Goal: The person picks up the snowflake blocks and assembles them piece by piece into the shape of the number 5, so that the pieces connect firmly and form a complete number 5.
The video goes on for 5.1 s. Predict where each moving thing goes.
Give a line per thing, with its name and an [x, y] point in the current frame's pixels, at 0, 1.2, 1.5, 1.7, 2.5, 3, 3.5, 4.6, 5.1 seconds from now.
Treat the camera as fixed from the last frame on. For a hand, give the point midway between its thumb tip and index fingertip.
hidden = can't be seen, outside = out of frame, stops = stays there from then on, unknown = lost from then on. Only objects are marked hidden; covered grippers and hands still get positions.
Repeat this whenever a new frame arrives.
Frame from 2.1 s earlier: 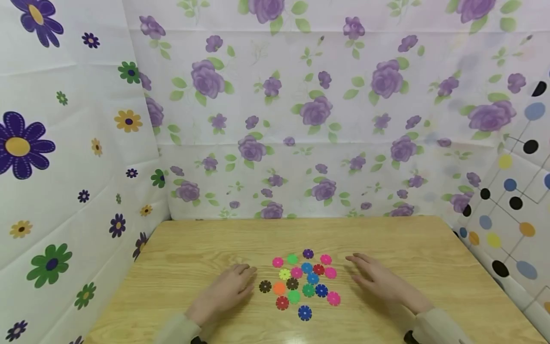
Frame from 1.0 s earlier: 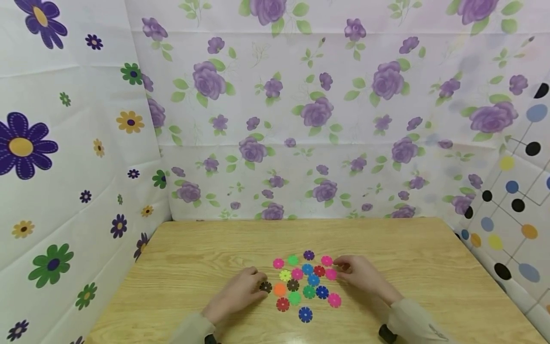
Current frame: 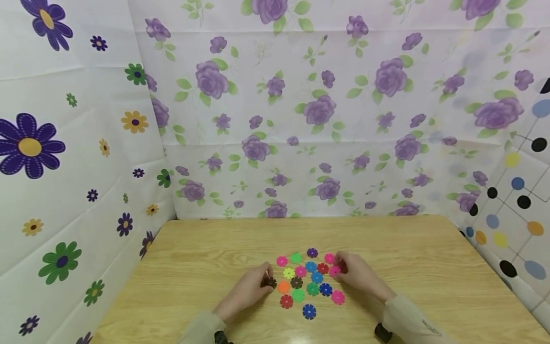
brown snowflake block: [271, 283] [289, 253] [293, 245] [296, 244] [302, 239] [301, 237] [299, 238] [295, 246] [291, 246]
pink snowflake block: [334, 270] [320, 252] [316, 245] [314, 241] [311, 235] [311, 234] [308, 236] [305, 244] [303, 246]
left hand: [270, 280] [283, 248] [286, 242] [290, 242] [295, 236] [296, 235] [293, 235] [294, 241] [298, 246]
right hand: [329, 269] [316, 247] [312, 240] [310, 237] [307, 234] [310, 233] [307, 235] [306, 241] [303, 243]

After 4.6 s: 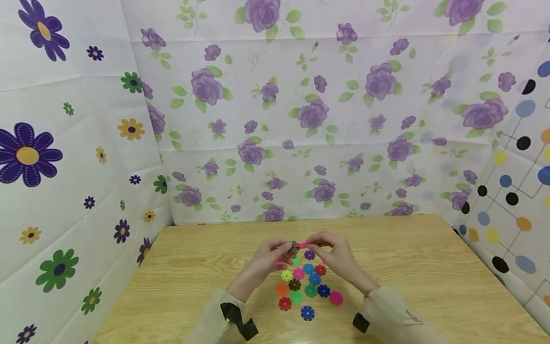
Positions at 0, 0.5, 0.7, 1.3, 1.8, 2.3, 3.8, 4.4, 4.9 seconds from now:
brown snowflake block: [292, 247] [288, 248] [287, 248] [282, 248] [271, 249] [272, 250] [281, 251] stops
pink snowflake block: [302, 246] [300, 247] [299, 247] [294, 247] [283, 248] [282, 248] [292, 252] stops
light blue snowflake block: [308, 269] [308, 269] [308, 269] [308, 269] [308, 269] [308, 269] [307, 256] [304, 253] [302, 257]
left hand: [291, 243] [295, 248] [296, 249] [293, 247] [281, 250] [280, 251] [290, 253] [290, 252] [289, 256]
right hand: [303, 243] [300, 245] [300, 244] [299, 245] [301, 256] [307, 263] [301, 256] stops

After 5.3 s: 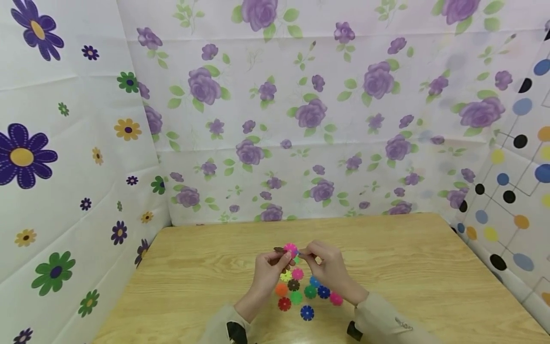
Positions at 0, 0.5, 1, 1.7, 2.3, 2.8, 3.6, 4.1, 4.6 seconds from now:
brown snowflake block: [279, 249] [277, 248] [276, 250] [274, 256] [265, 256] stops
pink snowflake block: [290, 250] [288, 246] [287, 249] [286, 254] [276, 253] stops
light blue snowflake block: [300, 252] [296, 249] [298, 252] [296, 256] [287, 255] [287, 258] stops
light blue snowflake block: [315, 282] [315, 282] [315, 282] [315, 282] [315, 282] [315, 281] [311, 284] [310, 282] [303, 264]
right hand: [297, 254] [295, 249] [294, 251] [293, 254] [301, 263] [310, 278] [308, 281] [307, 280] [300, 260]

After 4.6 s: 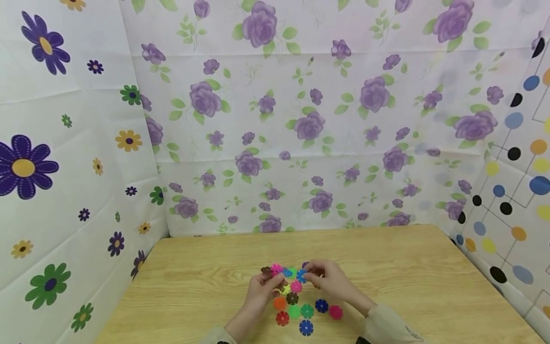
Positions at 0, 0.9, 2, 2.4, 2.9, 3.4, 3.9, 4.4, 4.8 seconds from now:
brown snowflake block: [266, 270] [266, 272] [264, 277] [265, 278] [264, 280] [262, 281] [262, 277] [258, 273] [251, 271]
pink snowflake block: [277, 269] [277, 271] [275, 274] [276, 276] [275, 278] [274, 280] [275, 276] [270, 274] [262, 272]
light blue snowflake block: [287, 273] [287, 274] [286, 275] [287, 278] [286, 280] [285, 282] [286, 277] [281, 276] [272, 274]
light blue snowflake block: [302, 276] [299, 276] [297, 275] [298, 277] [298, 279] [297, 280] [296, 276] [290, 274] [282, 272]
right hand: [299, 272] [297, 272] [297, 278] [299, 280] [297, 282] [295, 283] [292, 275] [289, 273] [294, 270]

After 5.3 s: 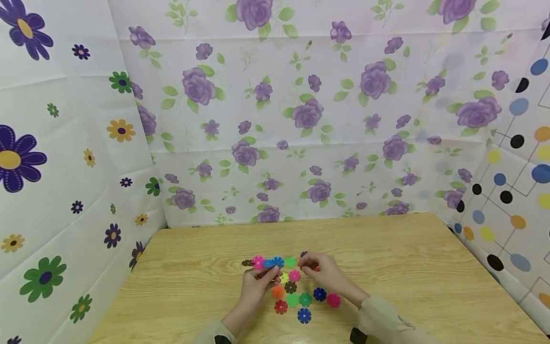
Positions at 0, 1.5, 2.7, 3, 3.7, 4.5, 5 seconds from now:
pink snowflake block: [295, 276] [297, 276] [294, 269] [294, 269] [294, 267] [296, 264] [300, 263]

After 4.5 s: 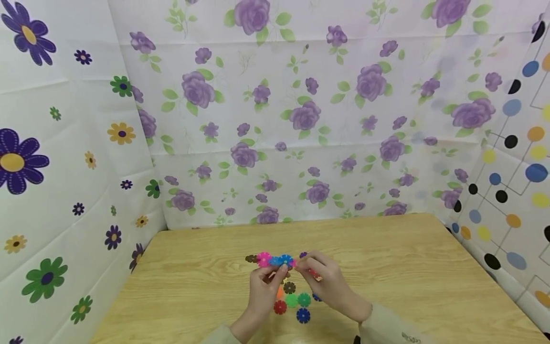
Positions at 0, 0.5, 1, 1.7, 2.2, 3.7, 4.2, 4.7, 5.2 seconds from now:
brown snowflake block: [252, 259] [254, 263] [259, 273] [287, 291] [296, 298] [283, 291] stops
pink snowflake block: [264, 259] [266, 263] [271, 269] [294, 280] [299, 286] [286, 279] [286, 280] [284, 280] [280, 281]
light blue snowflake block: [275, 262] [277, 264] [282, 267] [299, 272] [302, 276] [288, 268] [288, 269] [285, 270] [279, 271]
light blue snowflake block: [286, 262] [288, 262] [291, 264] [304, 264] [307, 266] [289, 258] [289, 259] [285, 260] [276, 260]
pink snowflake block: [294, 263] [298, 262] [301, 262] [310, 255] [309, 256] [291, 249] [289, 251] [285, 250] [275, 252]
left hand: [286, 263] [286, 264] [290, 267] [277, 279] [293, 294] [284, 287] stops
right hand: [292, 266] [294, 255] [296, 256] [302, 247] [302, 248] [303, 275] [310, 282] [311, 290] [310, 288]

